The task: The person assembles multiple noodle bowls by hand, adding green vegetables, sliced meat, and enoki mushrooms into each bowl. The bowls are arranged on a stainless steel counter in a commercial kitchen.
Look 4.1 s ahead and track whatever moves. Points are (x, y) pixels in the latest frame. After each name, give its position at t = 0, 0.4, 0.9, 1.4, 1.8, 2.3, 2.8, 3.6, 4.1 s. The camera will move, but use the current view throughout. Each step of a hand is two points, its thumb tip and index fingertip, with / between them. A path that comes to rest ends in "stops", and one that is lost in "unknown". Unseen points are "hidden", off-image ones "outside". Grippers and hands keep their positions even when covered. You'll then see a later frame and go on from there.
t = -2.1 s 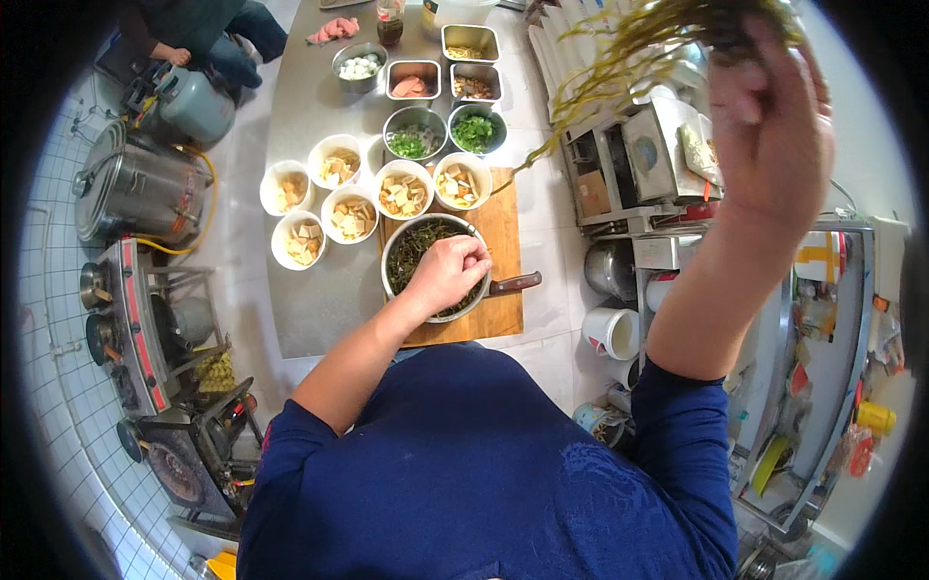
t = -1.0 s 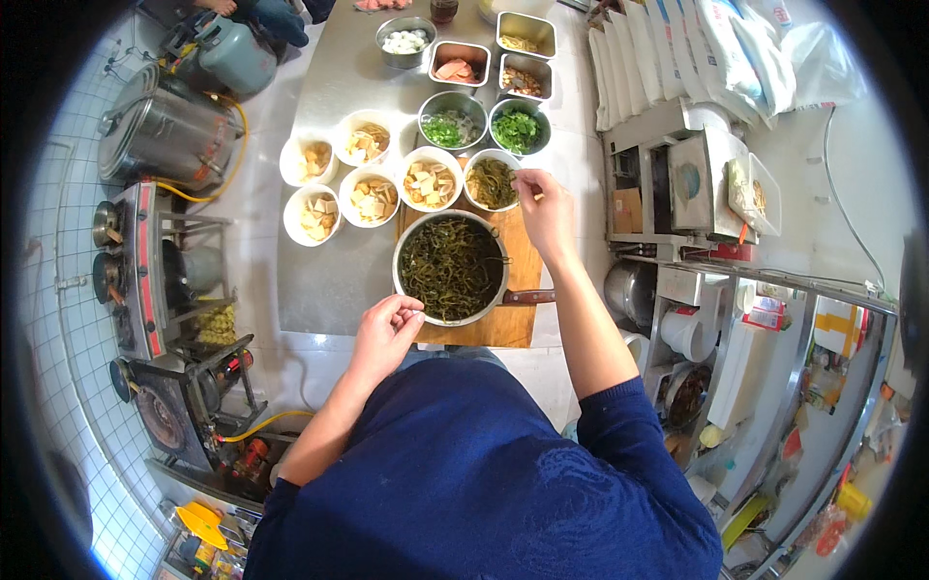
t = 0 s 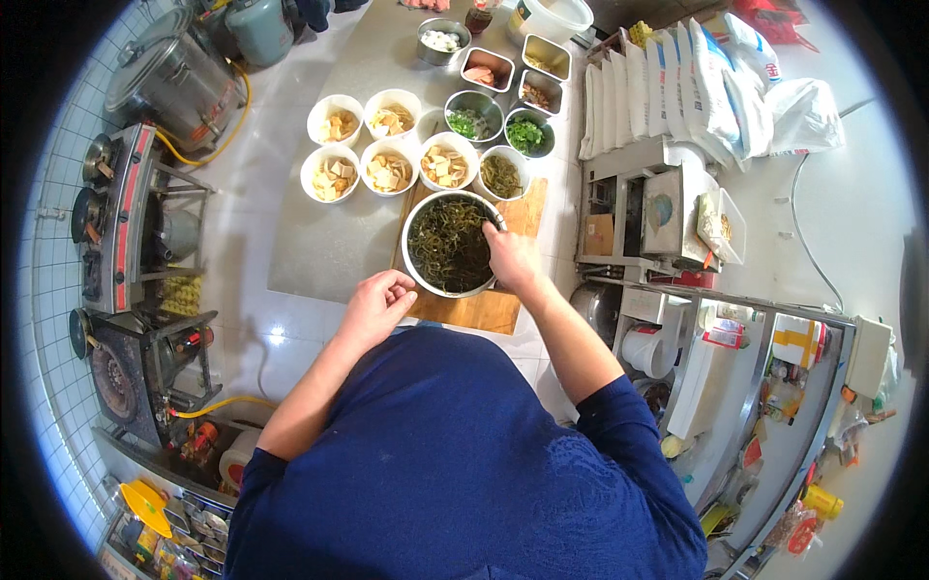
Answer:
bunch of seaweed strips: hidden hidden hidden (466, 243) (493, 240) (611, 209) (695, 106) (472, 129) (446, 163)
left hand: (412, 295)/(408, 287) (412, 298)/(408, 290) (405, 299)/(404, 289) (406, 300)/(402, 290) (405, 295)/(401, 285) (429, 275)/(429, 256) (458, 271)/(451, 248) (387, 292)/(384, 277) (383, 290)/(380, 278)
right hand: (496, 246)/(495, 240) (470, 232)/(463, 224) (480, 262)/(468, 251) (486, 248)/(480, 245) (534, 238)/(527, 218) (678, 215)/(685, 176) (814, 94)/(819, 60) (495, 126)/(488, 106) (457, 256)/(463, 235)

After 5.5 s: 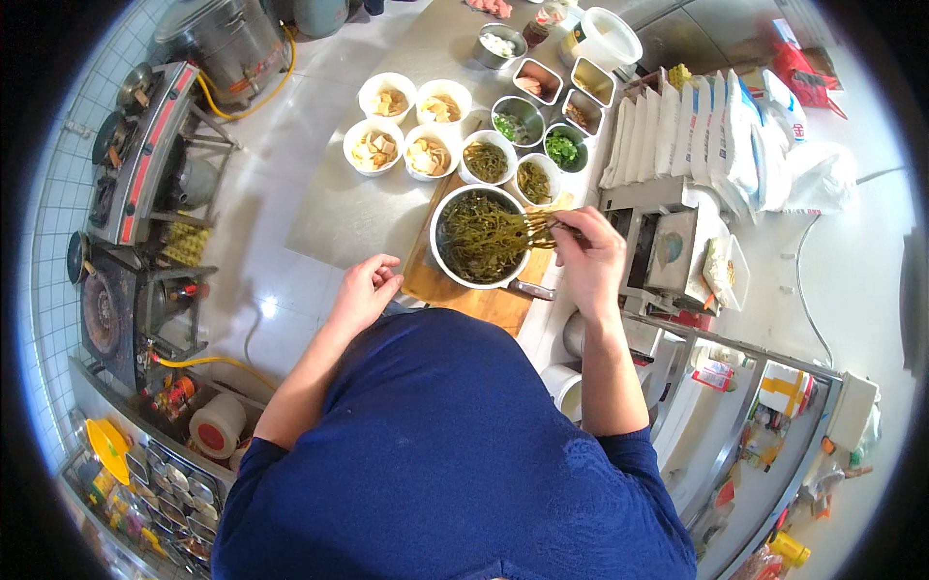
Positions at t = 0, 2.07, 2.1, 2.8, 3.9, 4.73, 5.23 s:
bunch of seaweed strips: (523, 229) (434, 137) (428, 147) (431, 155) stops
bunch of seaweed strips: hidden hidden hidden (489, 237) (686, 193) (793, 151) (619, 85)
left hand: (398, 280)/(397, 265) (377, 275)/(376, 263) (376, 276)/(376, 264) (410, 278)/(408, 265) (513, 234)/(516, 204) (465, 257)/(459, 249) (458, 259)/(461, 231)
right hand: (557, 229)/(554, 217) (464, 118)/(460, 101) (451, 131)/(447, 113) (494, 257)/(490, 244) (743, 189)/(750, 156) unknown

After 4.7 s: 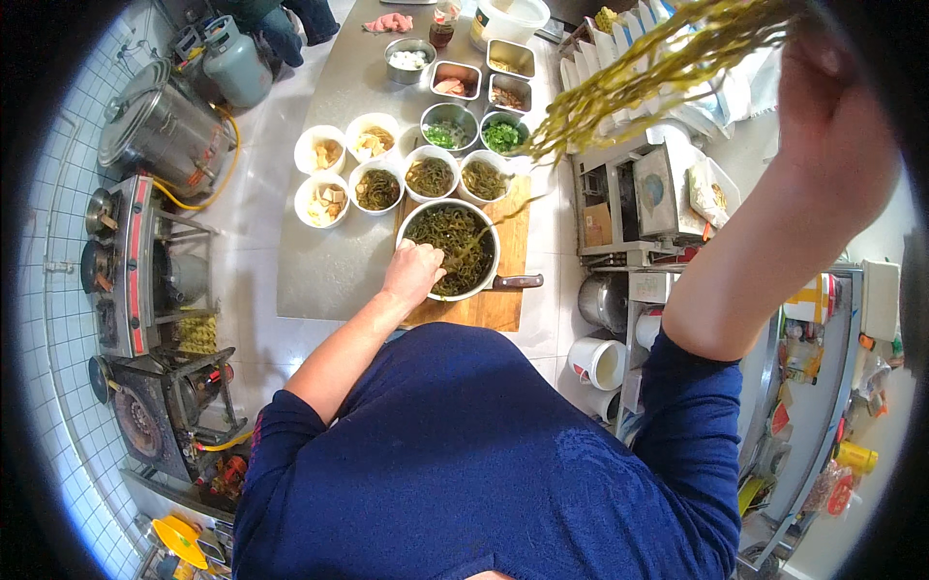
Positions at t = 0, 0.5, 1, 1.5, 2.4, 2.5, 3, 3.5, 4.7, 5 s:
bunch of seaweed strips: (682, 51) (485, 67) (402, 96) (363, 113) (374, 140) stops
bunch of seaweed strips: hidden hidden hidden hidden (455, 258) (459, 251) (497, 233) (449, 242) (537, 14) (372, 23)
left hand: (442, 273)/(433, 267) (432, 279)/(426, 251) (383, 291)/(378, 267) (373, 296)/(370, 274) (390, 279)/(390, 263) (383, 239)/(384, 226) (384, 163)/(379, 161) (363, 142)/(363, 145) (410, 306)/(407, 284) (404, 308)/(401, 289)

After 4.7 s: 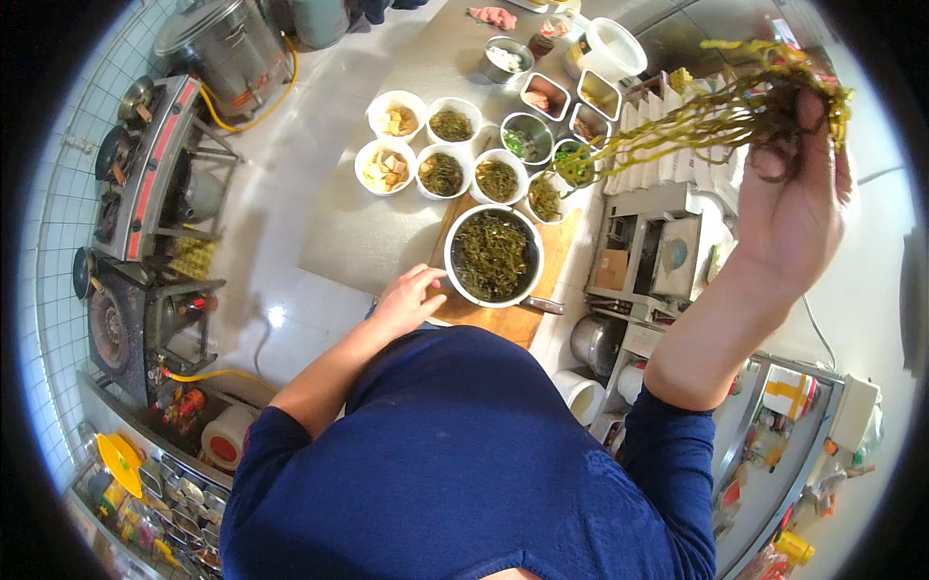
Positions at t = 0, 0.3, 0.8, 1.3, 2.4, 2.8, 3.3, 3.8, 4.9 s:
bunch of seaweed strips: (718, 116) (583, 37) (386, 169) stops
bunch of seaweed strips: hidden hidden hidden hidden (582, 248) (718, 143) (553, 53) (435, 28) (400, 120)
left hand: (440, 298)/(443, 276) (434, 299)/(437, 279) (407, 302)/(409, 281) (462, 308)/(465, 289) (451, 302)/(454, 287) (439, 291)/(444, 278) (426, 288)/(431, 275) (409, 286)/(414, 274) (408, 85)/(400, 92)
right hand: (817, 124)/(808, 87) (660, 12)/outside (412, 176)/(411, 160) (508, 279)/(515, 256) (613, 247)/(610, 229) (788, 153)/(797, 129) unknown

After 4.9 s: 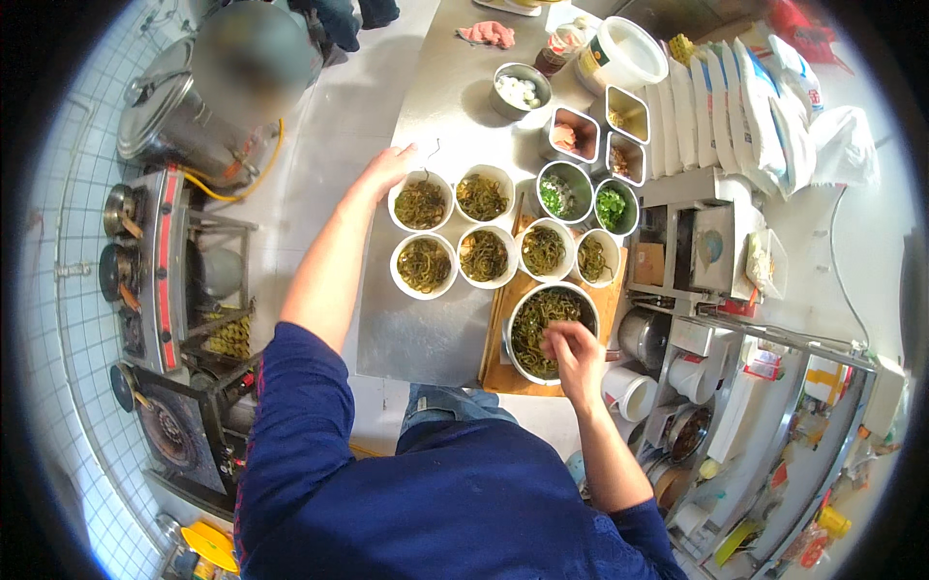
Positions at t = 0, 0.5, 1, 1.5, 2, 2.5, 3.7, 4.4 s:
large steel bowl of seaweed: (552, 332) (552, 332) (552, 332) (552, 332) (553, 333) (602, 348) hidden hidden
left hand: (417, 148)/(408, 153) (433, 169)/(440, 151) (418, 184)/(424, 173) (486, 342)/(480, 342) (519, 345)/(511, 345) (538, 364)/(537, 357) (635, 57)/(611, 47) (665, 419)/(669, 406)
right hand: (554, 332)/(549, 326) (578, 374)/(574, 367) (580, 371)/(577, 364) (575, 359)/(577, 332) (660, 407)/(663, 396) (670, 414)/(673, 407) (655, 435)/(655, 434) (675, 518)/(671, 516)

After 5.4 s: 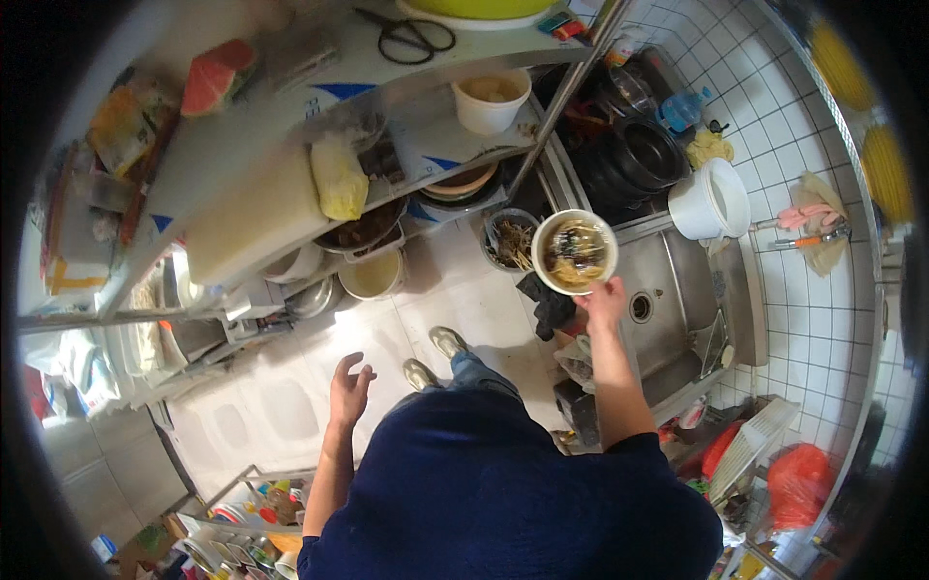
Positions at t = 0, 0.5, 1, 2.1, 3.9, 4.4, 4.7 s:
white tub of soaked mushrooms: (575, 252) (370, 367) (352, 453) (384, 578) outside stops
left hand: (368, 369)/(362, 357) (376, 399)/(375, 391) (384, 468)/(378, 462) (407, 567)/(405, 564) outside stops
right hand: (591, 280)/(593, 280) (413, 352)/(411, 340) (376, 456)/(369, 450) (398, 554)/(391, 552) (341, 579)/(338, 579) (353, 566)/(352, 564) outside

